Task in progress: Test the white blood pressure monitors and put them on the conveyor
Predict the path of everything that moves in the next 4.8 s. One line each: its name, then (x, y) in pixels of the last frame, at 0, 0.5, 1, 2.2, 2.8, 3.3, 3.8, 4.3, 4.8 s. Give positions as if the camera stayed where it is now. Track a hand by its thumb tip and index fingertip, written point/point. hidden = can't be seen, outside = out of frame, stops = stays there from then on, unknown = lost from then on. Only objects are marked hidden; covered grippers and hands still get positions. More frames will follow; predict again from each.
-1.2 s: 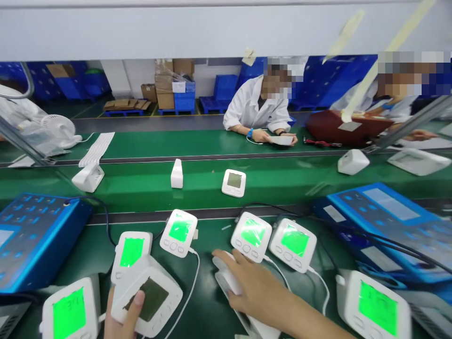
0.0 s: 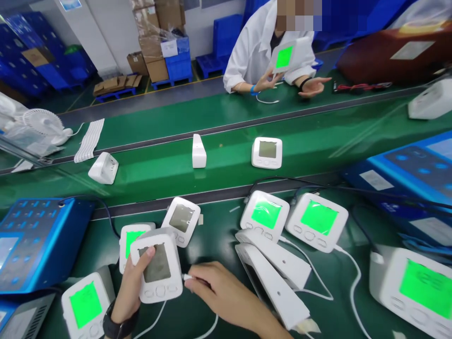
white blood pressure monitor: (159, 266) (166, 256) (172, 230) (175, 223) (171, 229) (179, 226) (187, 222) (192, 219) (192, 219)
white blood pressure monitor: (181, 220) (181, 220) hidden hidden (199, 170) (225, 148) stops
white blood pressure monitor: (199, 151) (199, 151) (199, 151) (199, 151) (199, 151) (270, 143) (59, 243) (80, 326) (90, 289)
left hand: (153, 245)/(150, 236) (150, 235)/(155, 227) (177, 207)/(172, 211) (166, 205)/(161, 213) (205, 159)/(200, 156) (279, 134)/(275, 127) (73, 250)/(83, 204) (74, 322)/(79, 298) (90, 277)/(101, 261)
right hand: (185, 279)/(203, 295) (172, 276)/(178, 237) (174, 250)/(183, 223) (172, 240)/(180, 215) (173, 248)/(185, 216) unknown

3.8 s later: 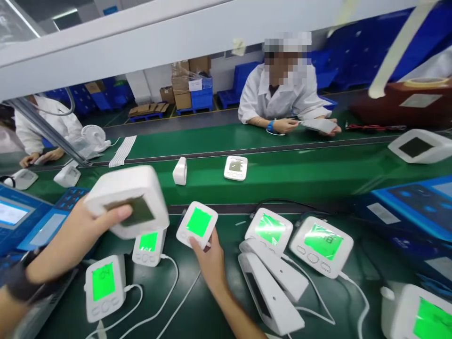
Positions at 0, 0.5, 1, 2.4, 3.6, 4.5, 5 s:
white blood pressure monitor: (129, 200) (106, 287) (117, 261) (120, 286) (152, 250) (139, 251) (145, 253)
white blood pressure monitor: (149, 245) (149, 245) (149, 245) (149, 245) (149, 245) (149, 245) (136, 222)
left hand: (136, 204)/(136, 185) (101, 282)/(101, 271) (116, 250)/(122, 244) (117, 269)/(120, 263) (142, 227)/(140, 239) (123, 237)/(123, 249) (127, 224)/(134, 233)
right hand: (192, 236)/(205, 220) (157, 254)/(157, 261) (155, 255)/(157, 257) (171, 261)/(172, 273) (148, 257)/(169, 233) (138, 256)/(152, 234) (146, 258)/(161, 231)

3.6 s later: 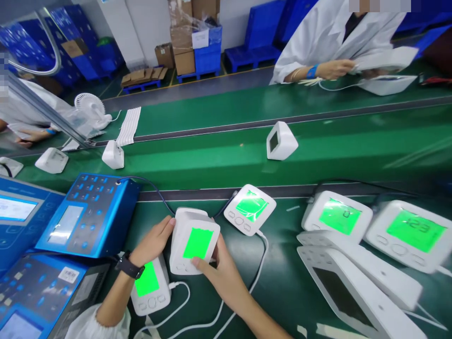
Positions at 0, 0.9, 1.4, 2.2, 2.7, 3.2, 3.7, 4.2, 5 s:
white blood pressure monitor: (194, 245) (182, 248) (188, 250) (187, 243) (185, 237) (191, 238) (194, 243) stops
white blood pressure monitor: (188, 215) (188, 215) (171, 215) (216, 142) (262, 165) stops
white blood pressure monitor: (113, 154) (113, 154) (113, 154) (113, 154) (113, 154) (170, 156) (152, 192) (180, 134) (122, 318)
white blood pressure monitor: (281, 141) (281, 141) (281, 141) (281, 141) (281, 141) (281, 141) (281, 141) (394, 118) (311, 299)
left hand: (176, 219)/(173, 231) (161, 235)/(161, 247) (162, 218)/(167, 226) (209, 146)/(199, 135) (189, 126)/(183, 119) (178, 147)/(168, 124) (162, 187)/(145, 173) (194, 128)/(178, 126) (118, 334)/(98, 307)
right hand: (193, 255)/(208, 223) (184, 257)/(189, 226) (195, 259)/(199, 222) (198, 251)/(200, 219) (196, 262)/(205, 218) (201, 261)/(213, 215) (271, 294)/(257, 243) (390, 120)/(400, 110) (288, 335)/(295, 290)

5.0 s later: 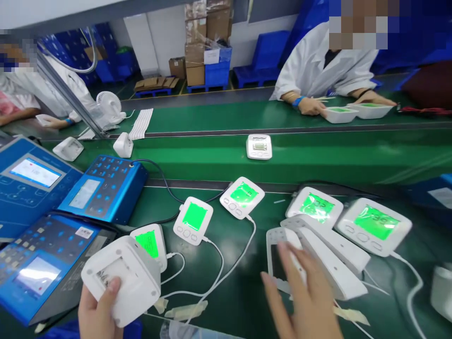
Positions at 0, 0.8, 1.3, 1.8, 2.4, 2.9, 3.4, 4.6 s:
white blood pressure monitor: (124, 280) hidden hidden (156, 317) (154, 281) (137, 271) (156, 266) (164, 270)
right hand: (262, 278)/(270, 243) (198, 258)/(186, 234) (170, 264)/(165, 247) (147, 285)/(142, 253) (162, 258)/(157, 268) (154, 292)/(157, 299) (145, 283)/(152, 250) (152, 276)/(164, 237)

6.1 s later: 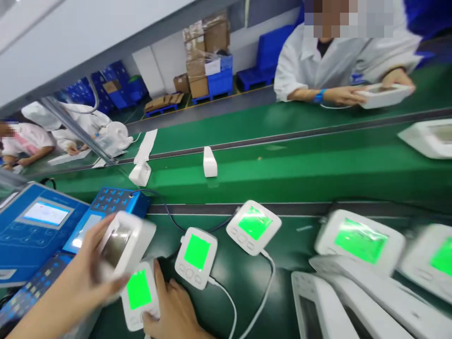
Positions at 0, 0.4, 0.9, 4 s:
white blood pressure monitor: (140, 295) (142, 290) (147, 297) (171, 290)
white blood pressure monitor: hidden (190, 185) (191, 197) (191, 197)
white blood pressure monitor: (385, 292) (385, 292) (385, 292) (360, 301)
right hand: (149, 321)/(156, 261) (148, 313)/(159, 261) (154, 315)/(165, 272) outside/(406, 302)

